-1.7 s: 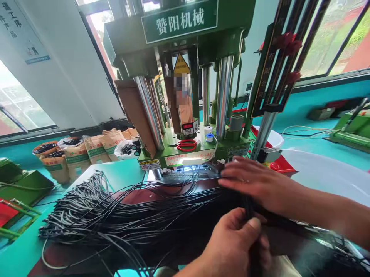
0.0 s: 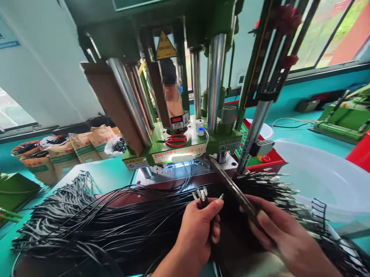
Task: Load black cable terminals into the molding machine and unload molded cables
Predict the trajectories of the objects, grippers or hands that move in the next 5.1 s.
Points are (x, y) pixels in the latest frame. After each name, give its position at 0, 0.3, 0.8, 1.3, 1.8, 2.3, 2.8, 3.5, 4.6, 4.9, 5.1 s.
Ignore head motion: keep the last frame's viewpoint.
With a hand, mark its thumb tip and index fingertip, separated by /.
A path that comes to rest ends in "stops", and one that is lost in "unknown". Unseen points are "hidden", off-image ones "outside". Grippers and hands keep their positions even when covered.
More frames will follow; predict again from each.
bunch of black cables with metal terminals: (205, 212) (216, 212) (214, 211) (212, 210) (219, 213) (219, 214) (214, 215) (226, 221) (229, 223) stops
long metal fixture bar: hidden (226, 179) (223, 180) (229, 186) (235, 188) (233, 188) (236, 188) (234, 197) (236, 198) (237, 200) (237, 202)
left hand: (222, 200)/(218, 203) (238, 207)/(233, 217) (238, 207)/(232, 219) (232, 202)/(228, 206) (235, 203)/(231, 211) (237, 207)/(232, 217) (227, 204)/(225, 204) (236, 206)/(234, 215) (232, 200)/(228, 209) stops

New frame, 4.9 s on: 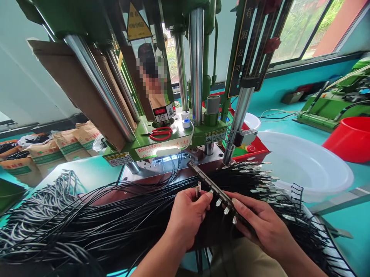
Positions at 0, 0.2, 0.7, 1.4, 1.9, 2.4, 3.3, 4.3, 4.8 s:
bunch of black cables with metal terminals: (211, 214) (211, 216) (217, 225) (215, 226) (214, 228) (215, 230) (206, 207) (174, 187) (174, 187)
long metal fixture bar: (219, 192) (218, 194) (227, 203) (219, 203) (220, 203) (218, 205) (204, 181) (163, 165) (163, 165)
bunch of black cables with molded ends: (172, 172) (172, 172) (172, 172) (172, 172) (172, 172) (172, 172) (169, 158) (159, 164) (161, 170)
black plastic runner: hidden hidden hidden hidden hidden hidden (165, 141) (159, 145) (192, 153)
left hand: (214, 192)/(210, 202) (213, 192)/(210, 200) (204, 189)/(205, 198) (210, 195)/(207, 203) (196, 194)/(195, 190) (203, 189)/(200, 198) (184, 168)/(171, 162) (171, 180)/(166, 169) (176, 160)/(170, 165)
right hand: (233, 202)/(221, 193) (232, 203)/(220, 195) (241, 205)/(229, 196) (236, 209)/(222, 200) (241, 206)/(228, 197) (238, 208)/(224, 198) (233, 184)/(227, 181) (171, 146)/(172, 148) (152, 130)/(151, 131)

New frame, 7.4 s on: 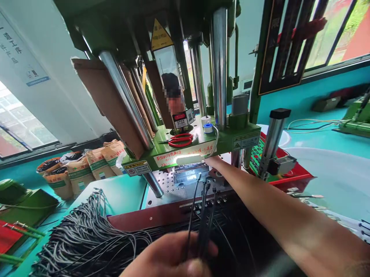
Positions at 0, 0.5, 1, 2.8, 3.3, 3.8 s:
bunch of black cables with metal terminals: (223, 225) (223, 225) (223, 225) (196, 189) (191, 197) (193, 196)
long metal fixture bar: (210, 201) (210, 201) (210, 201) (186, 167) hidden hidden
bunch of black cables with molded ends: (199, 227) (116, 172) (130, 190) (122, 195) stops
long metal fixture bar: hidden (185, 188) (189, 194) (191, 197) hidden hidden
left hand: (204, 269)/(209, 254) (98, 167)/(100, 165) (131, 178)/(129, 181) (186, 172)/(185, 169) (184, 179)/(186, 170) (183, 178)/(186, 169)

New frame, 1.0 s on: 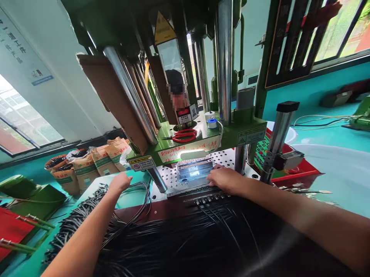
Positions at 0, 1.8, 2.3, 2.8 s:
bunch of black cables with metal terminals: (220, 217) (201, 183) (196, 191) (198, 190)
long metal fixture bar: (209, 197) (197, 164) hidden hidden
bunch of black cables with molded ends: (136, 185) (128, 190) stops
left hand: (137, 173)/(135, 176) (191, 168)/(189, 165) (189, 175)/(191, 166) (187, 174)/(190, 165)
right hand: (212, 182)/(214, 183) (203, 164)/(204, 165) (191, 172)/(193, 168) (194, 169)/(197, 165)

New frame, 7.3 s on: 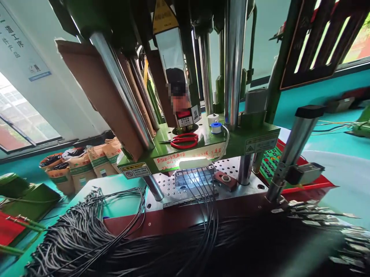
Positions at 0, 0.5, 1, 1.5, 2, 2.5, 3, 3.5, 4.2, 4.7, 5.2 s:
bunch of black cables with metal terminals: (206, 199) (206, 199) (206, 199) (204, 207) (187, 202) (162, 199) (176, 205) stops

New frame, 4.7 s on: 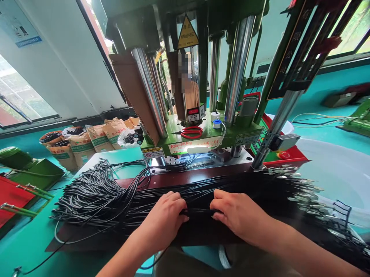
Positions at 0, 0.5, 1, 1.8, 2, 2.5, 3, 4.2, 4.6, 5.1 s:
bunch of black cables with metal terminals: hidden hidden hidden (217, 188) (224, 185) (284, 221) (245, 205) (246, 202) (245, 199) (246, 202)
left hand: (186, 215)/(185, 218) (185, 219)/(185, 220) (184, 221)/(183, 223) (178, 198)/(178, 195) (180, 199)/(179, 200) (282, 268)/(272, 241) (255, 205)/(252, 203) (257, 210)/(248, 195) (254, 208)/(245, 196) (255, 212)/(245, 202)
right hand: (217, 213)/(218, 217) (216, 211)/(217, 216) (219, 206)/(211, 212) (266, 179)/(250, 171) (308, 168)/(290, 166) unknown

